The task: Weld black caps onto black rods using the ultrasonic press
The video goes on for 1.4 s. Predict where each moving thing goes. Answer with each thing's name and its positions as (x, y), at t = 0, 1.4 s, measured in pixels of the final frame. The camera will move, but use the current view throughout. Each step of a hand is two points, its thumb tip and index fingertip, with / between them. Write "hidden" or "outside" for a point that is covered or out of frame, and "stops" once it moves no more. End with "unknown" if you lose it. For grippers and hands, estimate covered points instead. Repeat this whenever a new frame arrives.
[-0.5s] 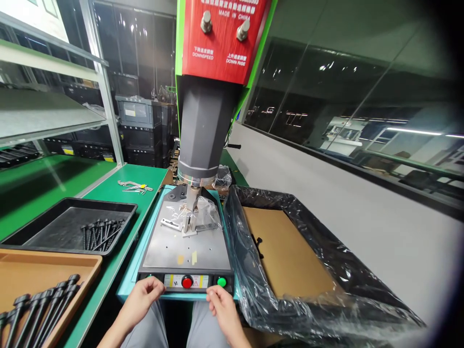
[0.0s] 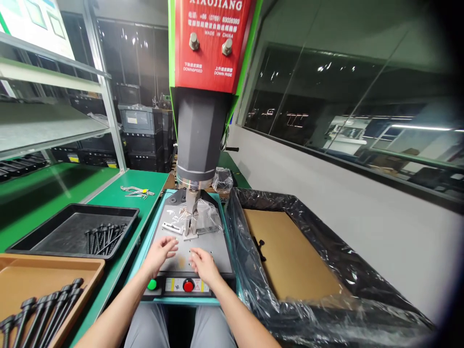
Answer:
black rod with cap: (190, 225) (189, 253)
left hand: (177, 240)/(176, 242) (175, 220)/(174, 224)

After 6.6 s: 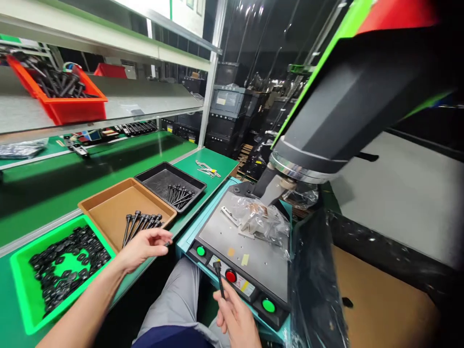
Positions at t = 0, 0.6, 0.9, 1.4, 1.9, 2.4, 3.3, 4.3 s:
black rod: hidden (218, 282) (218, 281) (219, 279) (219, 275) (222, 276) (254, 293) (256, 221)
black round cap: (169, 242) (215, 259) (218, 258) (220, 256) (222, 253) (226, 253) (256, 261) (265, 211)
left hand: (168, 250)/(169, 240) (214, 266)/(216, 254) (215, 258)/(220, 250) (218, 253)/(224, 248) (223, 253)/(225, 246) (224, 259)/(229, 246) (252, 253)/(253, 245) unknown

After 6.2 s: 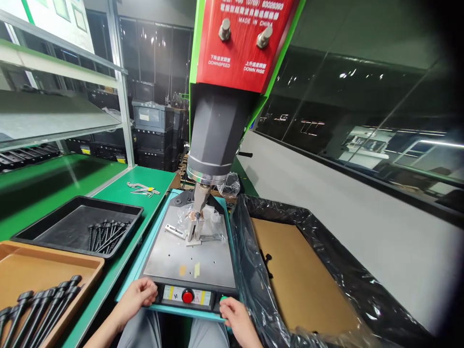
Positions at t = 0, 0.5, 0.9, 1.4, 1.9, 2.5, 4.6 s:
black rod: (194, 230) (194, 230) (194, 230) (194, 230) (194, 230) (195, 228) outside
black round cap: hidden hidden hidden hidden hidden (199, 215) outside
left hand: (160, 282)/(153, 291) (157, 290)/(151, 302) (160, 308)/(153, 324) (163, 320)/(155, 334) (166, 322)/(157, 334) (164, 326)/(155, 339) outside/(4, 337)
right hand: (221, 305)/(219, 308) (219, 303)/(216, 310) (199, 323)/(198, 327) (191, 265)/(189, 258) (201, 232)/(203, 223) (199, 216)/(198, 213) unknown

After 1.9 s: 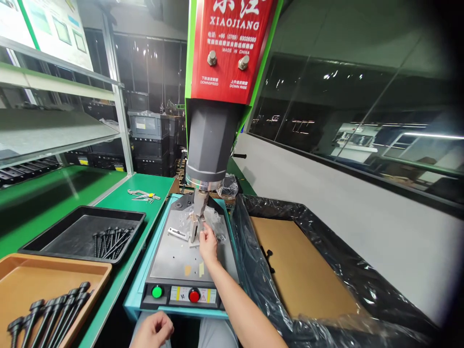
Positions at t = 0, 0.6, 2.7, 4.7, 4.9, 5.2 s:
black rod: (195, 232) (197, 228) outside (38, 324) stops
black round cap: hidden (200, 216) (14, 312) (44, 293) stops
black rod: hidden hidden hidden (196, 296) (172, 314) (174, 319)
black round cap: hidden hidden hidden hidden (128, 304) (158, 294)
left hand: (175, 321)/(167, 333) (174, 324)/(165, 338) outside/(26, 339) unknown
right hand: (204, 232)/(204, 223) (200, 217)/(199, 214) unknown

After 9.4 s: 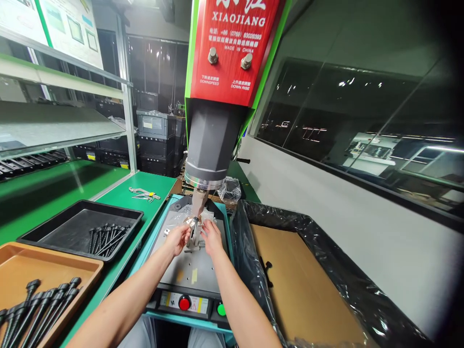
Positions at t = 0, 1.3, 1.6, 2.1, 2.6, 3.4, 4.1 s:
left hand: (190, 225)/(188, 227) (171, 272)/(167, 278) (162, 296)/(155, 303) (160, 298)/(156, 305) (158, 312)/(151, 319) (189, 241)/(183, 227) (184, 231)/(184, 224)
right hand: (206, 220)/(206, 220) (216, 276)/(214, 283) (214, 309)/(216, 322) (217, 307)/(217, 319) (205, 322)/(207, 334) (191, 271)/(190, 275) (194, 239)/(191, 232)

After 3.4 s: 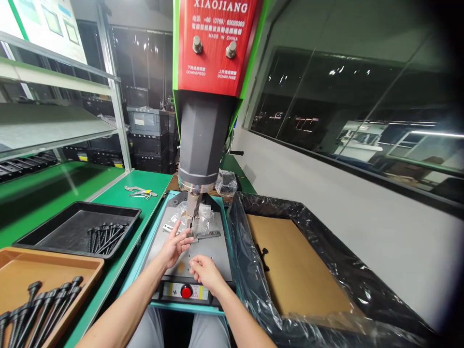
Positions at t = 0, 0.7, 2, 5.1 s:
black rod: (191, 228) (189, 229) (192, 247) hidden
black round cap: hidden (192, 220) (190, 243) hidden
left hand: (187, 234)/(180, 221) (182, 225)/(181, 218) (178, 242)/(174, 228) outside
right hand: (190, 262)/(190, 266) (192, 232)/(189, 226) (187, 251)/(191, 244) unknown

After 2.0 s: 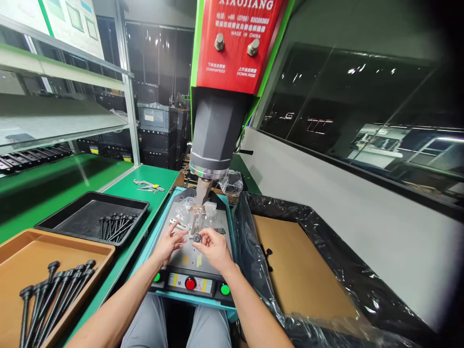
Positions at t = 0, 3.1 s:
left hand: (185, 236)/(180, 222) outside

